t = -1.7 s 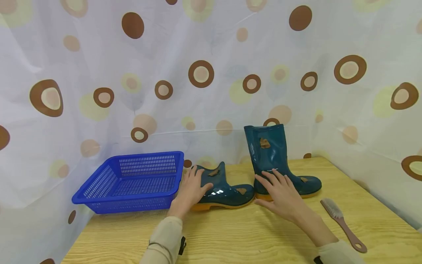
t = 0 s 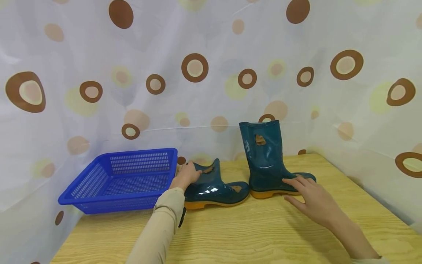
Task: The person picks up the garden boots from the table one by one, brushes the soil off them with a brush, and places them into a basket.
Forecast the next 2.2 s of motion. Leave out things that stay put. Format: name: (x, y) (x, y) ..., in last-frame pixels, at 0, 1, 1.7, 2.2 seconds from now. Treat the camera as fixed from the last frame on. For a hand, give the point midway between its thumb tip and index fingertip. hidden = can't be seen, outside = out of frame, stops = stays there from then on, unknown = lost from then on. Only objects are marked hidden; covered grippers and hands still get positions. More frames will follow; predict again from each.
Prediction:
right hand: (285, 187) (302, 190) (303, 191) (305, 193)

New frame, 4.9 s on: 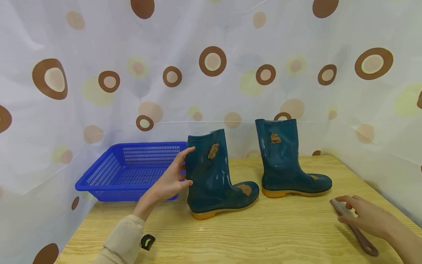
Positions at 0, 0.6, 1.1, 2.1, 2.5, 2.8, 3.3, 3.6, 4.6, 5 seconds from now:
teal rubber boot: (214, 181) (211, 186) (209, 187) stops
pink scrub brush: (353, 226) (353, 226) (352, 226) hidden hidden hidden (349, 205) (344, 198) (310, 168) (298, 165)
left hand: (200, 164) (194, 167) (192, 170) stops
right hand: (336, 205) (337, 208) (343, 216) unknown

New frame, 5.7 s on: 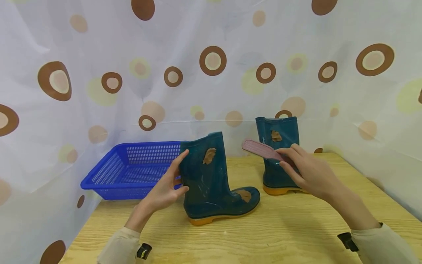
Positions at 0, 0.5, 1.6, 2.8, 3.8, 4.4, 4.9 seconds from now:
pink scrub brush: (274, 154) (261, 152) (236, 154) (238, 162) (241, 160) (233, 158) (239, 160)
right hand: (280, 158) (268, 155) (245, 159) (246, 166) (249, 164) (241, 162) (248, 164)

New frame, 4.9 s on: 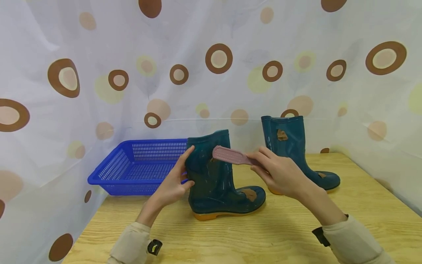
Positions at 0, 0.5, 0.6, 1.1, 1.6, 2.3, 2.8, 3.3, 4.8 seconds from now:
pink scrub brush: (244, 158) (249, 160) (249, 156) (240, 154) (245, 158) (248, 154) (243, 158) (249, 164) (258, 166)
right hand: (253, 163) (257, 164) (257, 160) (249, 159) (253, 163) (257, 159) (252, 163) (258, 168) (266, 170)

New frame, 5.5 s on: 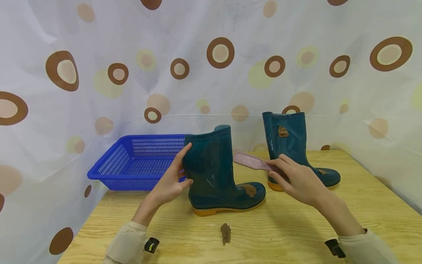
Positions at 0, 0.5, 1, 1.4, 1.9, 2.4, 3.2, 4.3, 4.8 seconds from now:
pink scrub brush: (262, 164) (261, 165) (263, 164) (259, 175) (257, 179) (259, 183) (265, 184) stops
right hand: (270, 169) (269, 169) (270, 168) (266, 178) (264, 181) (264, 185) (271, 187) stops

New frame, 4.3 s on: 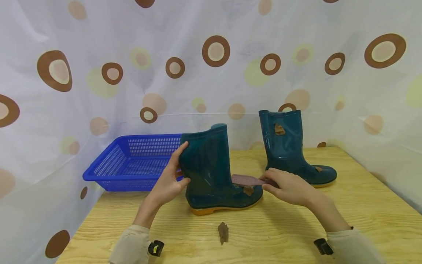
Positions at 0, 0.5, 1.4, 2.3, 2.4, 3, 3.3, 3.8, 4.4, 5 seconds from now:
pink scrub brush: (258, 182) (260, 181) (266, 179) (260, 180) (261, 180) (265, 179) (268, 178) (262, 176) (262, 180) (269, 179)
right hand: (264, 183) (266, 184) (272, 181) (265, 182) (266, 181) (270, 181) (273, 180) (269, 179) (267, 182) (274, 183)

